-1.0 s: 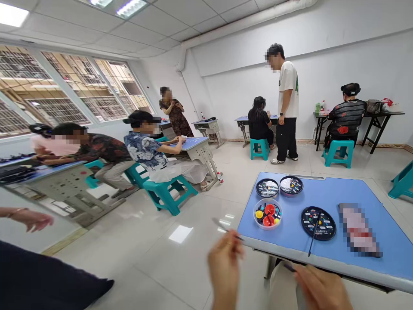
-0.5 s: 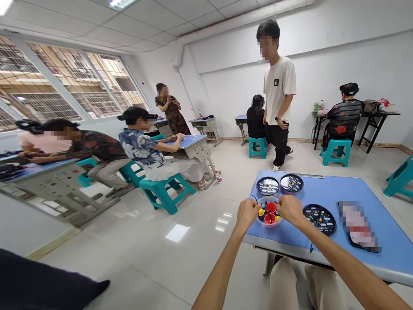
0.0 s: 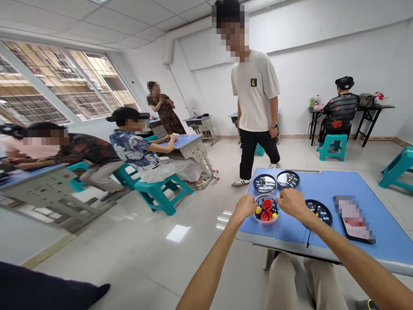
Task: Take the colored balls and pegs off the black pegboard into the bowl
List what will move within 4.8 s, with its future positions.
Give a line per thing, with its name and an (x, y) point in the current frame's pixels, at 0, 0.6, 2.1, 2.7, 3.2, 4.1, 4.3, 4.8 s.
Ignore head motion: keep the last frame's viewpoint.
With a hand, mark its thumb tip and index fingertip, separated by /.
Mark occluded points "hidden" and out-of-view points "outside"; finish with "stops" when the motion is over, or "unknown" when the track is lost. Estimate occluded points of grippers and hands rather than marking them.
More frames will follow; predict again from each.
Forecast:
thin black flexible strip: (312, 226) (312, 226) (307, 227) (299, 224) (292, 233) (264, 198) (264, 198) hidden
right hand: (280, 198)/(282, 202) (329, 209)/(328, 215) (318, 215)/(315, 216) (328, 208)/(320, 207) (313, 238)/(308, 234) (276, 203)/(277, 207) (277, 204)/(280, 207) (327, 199)/(325, 203)

